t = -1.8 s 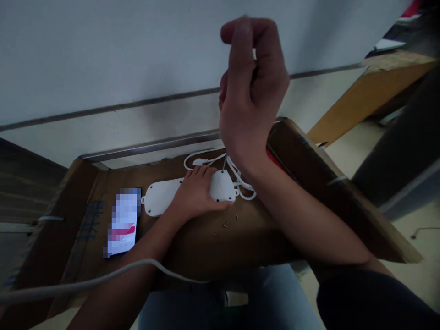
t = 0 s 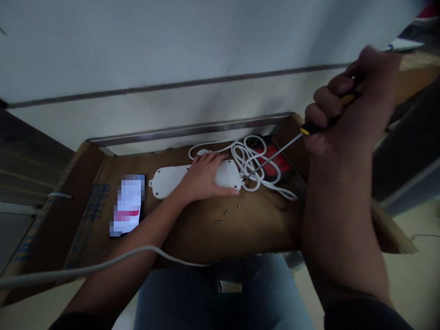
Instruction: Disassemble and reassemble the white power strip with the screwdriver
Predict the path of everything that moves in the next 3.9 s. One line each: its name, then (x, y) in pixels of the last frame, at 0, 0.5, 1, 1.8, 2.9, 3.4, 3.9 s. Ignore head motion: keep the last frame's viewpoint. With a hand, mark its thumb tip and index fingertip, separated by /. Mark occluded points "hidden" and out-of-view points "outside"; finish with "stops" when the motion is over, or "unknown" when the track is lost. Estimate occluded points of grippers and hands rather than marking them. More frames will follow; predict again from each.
black and yellow screwdriver: (308, 128) (260, 152) (268, 147) (270, 140) (272, 140) (277, 149) (276, 151)
small metal screw: (237, 206) (238, 208) (241, 209) (225, 190) stops
left hand: (235, 194)/(228, 159) (220, 166)/(224, 160) (218, 165)/(222, 160) (213, 166)/(223, 161) stops
right hand: (362, 55)/(350, 80) (256, 99)/(260, 115) (282, 80)/(274, 107) (287, 93)/(287, 104) (304, 81)/(299, 99) (335, 49)/(295, 96) (337, 54)/(296, 92)

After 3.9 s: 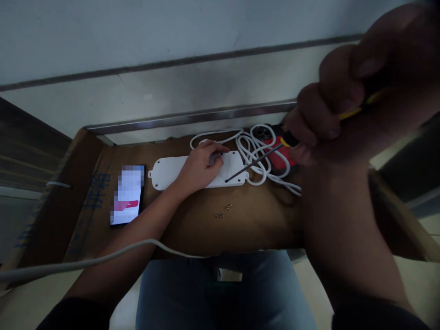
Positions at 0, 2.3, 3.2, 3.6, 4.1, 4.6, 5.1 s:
black and yellow screwdriver: (291, 138) hidden (262, 132) (260, 136) (272, 124) (269, 129) hidden

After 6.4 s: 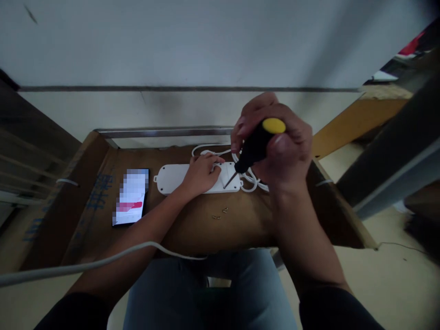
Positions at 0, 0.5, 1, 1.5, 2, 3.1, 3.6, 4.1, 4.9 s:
black and yellow screwdriver: (245, 160) (255, 153) (245, 159) (240, 161) (250, 159) (252, 153) (252, 157) (262, 156) (255, 161)
left hand: (217, 166)/(223, 165) (219, 171)/(225, 162) (216, 194)/(221, 161) stops
right hand: (259, 135)/(227, 136) (242, 116)/(241, 109) (274, 109)/(239, 112) (229, 156)/(249, 138) (258, 161)/(256, 136) (247, 157)/(274, 138) (268, 134)/(273, 145) (278, 161)/(278, 137) (260, 167)/(281, 153)

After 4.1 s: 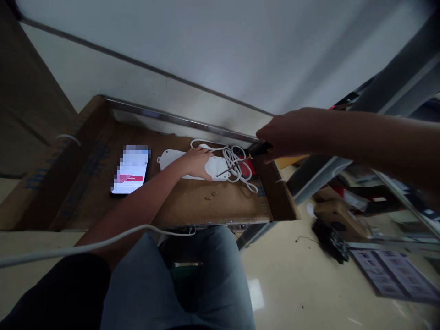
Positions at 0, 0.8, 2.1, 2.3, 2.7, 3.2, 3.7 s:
right hand: (264, 158)/(265, 142) (255, 157)/(267, 152) (256, 151)/(262, 148) (254, 146)/(267, 146) (268, 152)/(257, 146) (264, 155)/(256, 143) (254, 153)/(258, 137)

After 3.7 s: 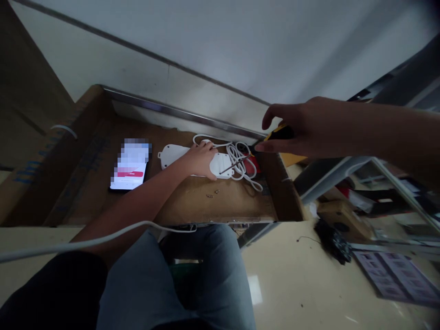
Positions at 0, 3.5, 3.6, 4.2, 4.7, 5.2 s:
black and yellow screwdriver: (256, 148) (280, 157) (280, 154) (273, 149) (271, 150) (268, 149)
small metal screw: hidden (222, 168) (222, 161) (224, 154) (222, 155) (220, 154)
left hand: (213, 180)/(217, 155) (208, 153)/(217, 152) (206, 152)/(215, 152) (204, 152)/(210, 154) (204, 152)/(211, 154) (208, 153)/(219, 151)
right hand: (261, 149)/(266, 132) (296, 145)/(299, 154) (296, 142)/(298, 153) (288, 140)/(289, 151) (287, 142)/(288, 152) (285, 139)/(289, 146)

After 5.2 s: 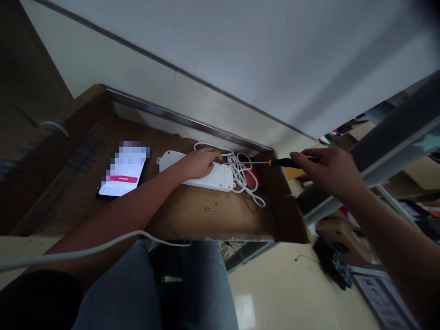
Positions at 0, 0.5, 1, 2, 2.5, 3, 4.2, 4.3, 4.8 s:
black and yellow screwdriver: (272, 162) (272, 162) (271, 162) (264, 164) (265, 162) (261, 150) (255, 137) (253, 136) (253, 134)
right hand: (291, 155)/(294, 162) (292, 155)/(299, 165) (291, 154)/(296, 163) (280, 163)/(290, 164) (282, 159)/(295, 163) (274, 147)/(282, 140) (265, 117)/(278, 114) (268, 120)/(273, 106) (266, 123)/(264, 107)

